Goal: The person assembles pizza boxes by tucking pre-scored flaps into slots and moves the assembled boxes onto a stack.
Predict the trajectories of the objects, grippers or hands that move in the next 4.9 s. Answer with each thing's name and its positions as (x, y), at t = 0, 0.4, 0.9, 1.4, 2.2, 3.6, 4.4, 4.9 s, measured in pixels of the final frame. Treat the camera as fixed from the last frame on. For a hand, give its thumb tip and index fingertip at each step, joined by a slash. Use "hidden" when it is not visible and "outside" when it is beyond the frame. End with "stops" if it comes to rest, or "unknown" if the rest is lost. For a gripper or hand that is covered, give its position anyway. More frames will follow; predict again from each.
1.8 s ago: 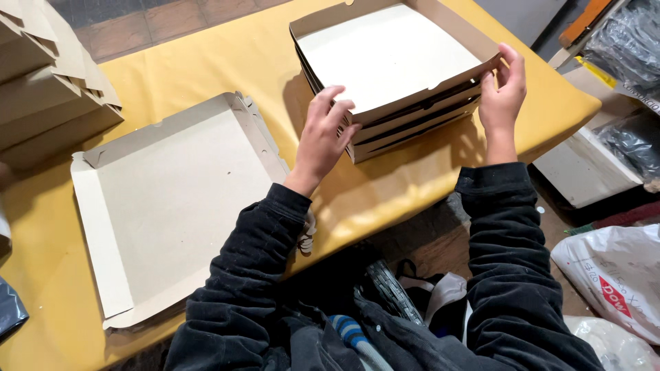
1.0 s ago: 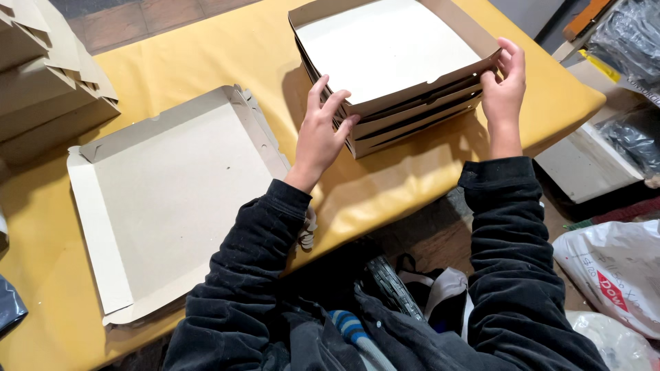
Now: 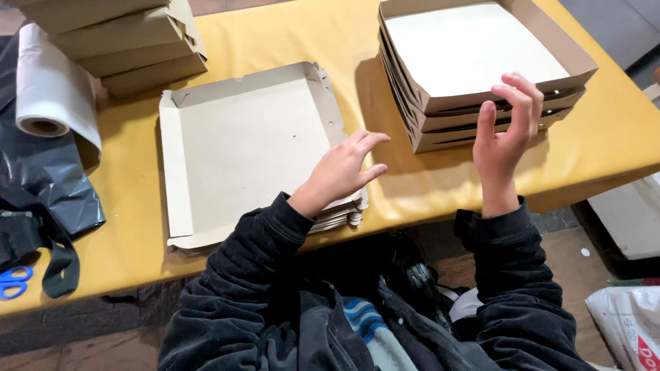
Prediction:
left hand: (385, 167)/(387, 141) (351, 182)/(351, 158) (345, 170)/(344, 157) (307, 125)/(317, 123) (340, 211)/(335, 192) (261, 216)/(265, 211) (267, 211)/(270, 206) (268, 211)/(271, 206)
right hand: (493, 98)/(494, 92) (334, 189)/(330, 174) (238, 238)/(212, 247) (230, 275)/(205, 294) (262, 323)/(236, 315) (367, 187)/(363, 177) (357, 178)/(358, 170) (362, 175)/(366, 164)

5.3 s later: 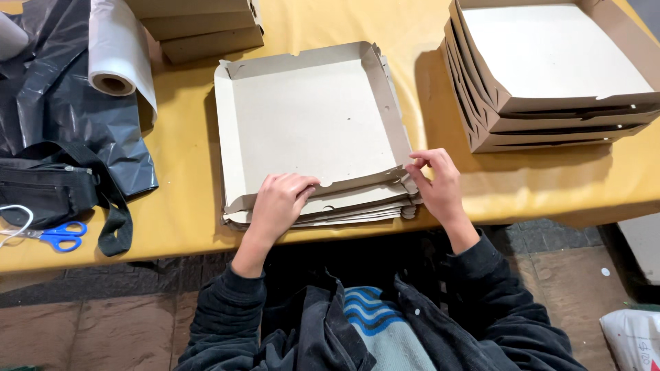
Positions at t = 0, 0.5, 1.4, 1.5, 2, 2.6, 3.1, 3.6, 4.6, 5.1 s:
brown cardboard pizza box tray: (309, 125) (310, 126) (313, 128) (313, 128) (314, 126) (317, 122) (318, 123) (322, 125) (345, 122) (342, 131)
left hand: (314, 190)/(318, 185) (315, 192)/(321, 186) (285, 224)/(287, 222) (300, 228)/(302, 229) (325, 218)/(334, 216) (338, 213)/(349, 203) (325, 208)/(350, 188) (329, 206)/(334, 182) (276, 197)/(278, 202) (328, 222)/(330, 224)
right hand: (408, 165)/(412, 156) (400, 166)/(404, 159) (418, 158)/(425, 140) (416, 158)/(425, 136) (378, 186)/(380, 171) (347, 219)/(343, 216) (338, 210)/(332, 207) (340, 221)/(342, 207) (431, 178)/(430, 172) (409, 173)/(409, 159)

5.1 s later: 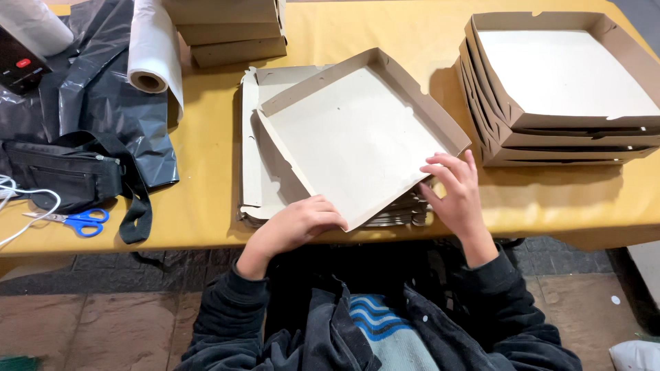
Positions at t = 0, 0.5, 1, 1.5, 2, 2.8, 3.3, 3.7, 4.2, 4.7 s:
left hand: (340, 225)/(342, 228) (343, 227)/(365, 207) (342, 227)/(366, 206) (328, 203)/(336, 202) (333, 209)/(338, 206) (292, 194)/(293, 194) (330, 237)/(337, 229) (346, 225)/(353, 223) (341, 221)/(358, 213) (351, 227)/(350, 219)
right hand: (421, 183)/(421, 170) (358, 226)/(356, 220) (354, 228)/(348, 221) (355, 226)/(347, 220) (352, 229)/(350, 217) (419, 203)/(422, 200) (428, 182)/(431, 168) (369, 216)/(362, 208) (352, 224)/(348, 220) (354, 219)/(352, 215)

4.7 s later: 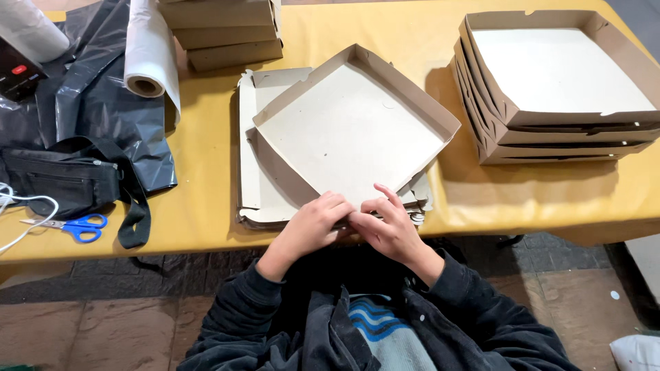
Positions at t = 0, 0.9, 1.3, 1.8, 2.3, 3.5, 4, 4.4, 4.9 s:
brown cardboard pizza box tray: (354, 135) (365, 127) (453, 83) (590, 37) (589, 46) (567, 62) stops
brown cardboard pizza box tray with side holes: (276, 180) (276, 180) (276, 180) (276, 180) (276, 180) (276, 180) (276, 180) (276, 180) (324, 138)
left hand: (349, 228)/(348, 220) (348, 221)/(344, 223) (420, 188)/(414, 190) (516, 109)/(519, 108) (517, 98)/(524, 90) (503, 137)/(508, 120) (418, 188)/(416, 173) (347, 219)/(350, 202) (338, 199)/(336, 194)
right hand: (352, 220)/(350, 216) (462, 155)/(466, 151) (567, 128)/(570, 128) outside outside (628, 93)/(632, 78) (479, 125)/(477, 114) (421, 169)/(417, 162) (427, 187)/(423, 181)

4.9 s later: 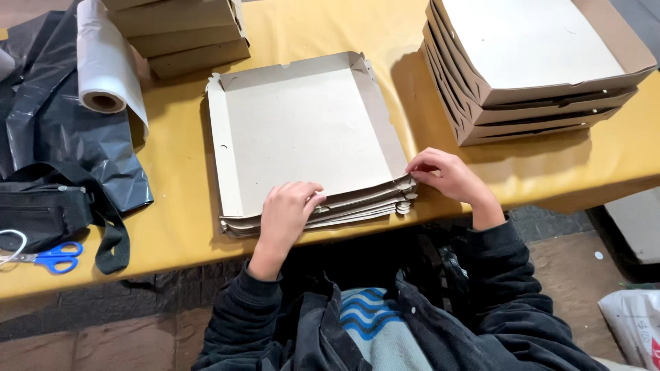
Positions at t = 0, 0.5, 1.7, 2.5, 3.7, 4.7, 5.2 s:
brown cardboard pizza box tray with side holes: (304, 137) (303, 137) (301, 136) (302, 135) (303, 124) stops
left hand: (325, 198)/(323, 192) (319, 188)/(315, 189) (321, 190)/(316, 191) (243, 220)/(245, 218) (337, 210)/(335, 208) (346, 223)/(343, 214) (340, 227)/(335, 221)
right hand: (413, 175)/(408, 170) (406, 175)/(408, 171) (388, 174)/(390, 170) (395, 171)/(396, 167) (355, 211)/(348, 206) (357, 233)/(352, 227) (347, 222)/(343, 218)

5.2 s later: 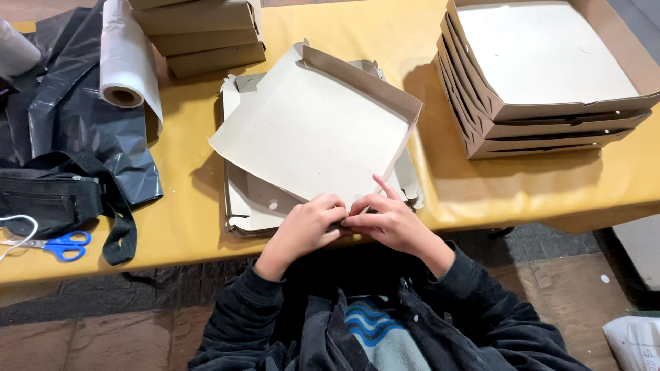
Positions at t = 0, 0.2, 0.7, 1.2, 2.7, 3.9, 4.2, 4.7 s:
brown cardboard pizza box tray with side holes: (318, 131) (318, 131) (319, 133) (329, 137) (344, 134) (337, 137) (347, 130) (359, 129)
left hand: (344, 231)/(339, 225) (345, 229)/(337, 225) (329, 219)/(325, 214) (244, 197)/(249, 200) (339, 225)/(347, 222) (283, 193)/(291, 191) (267, 200)/(276, 201) (277, 191)/(282, 193)
right hand: (352, 227)/(347, 223) (348, 226)/(346, 222) (347, 232)/(349, 216) (389, 214)/(384, 208) (350, 226)/(350, 222) (359, 226)/(365, 218) (408, 202)/(415, 196) (434, 197)/(432, 190)

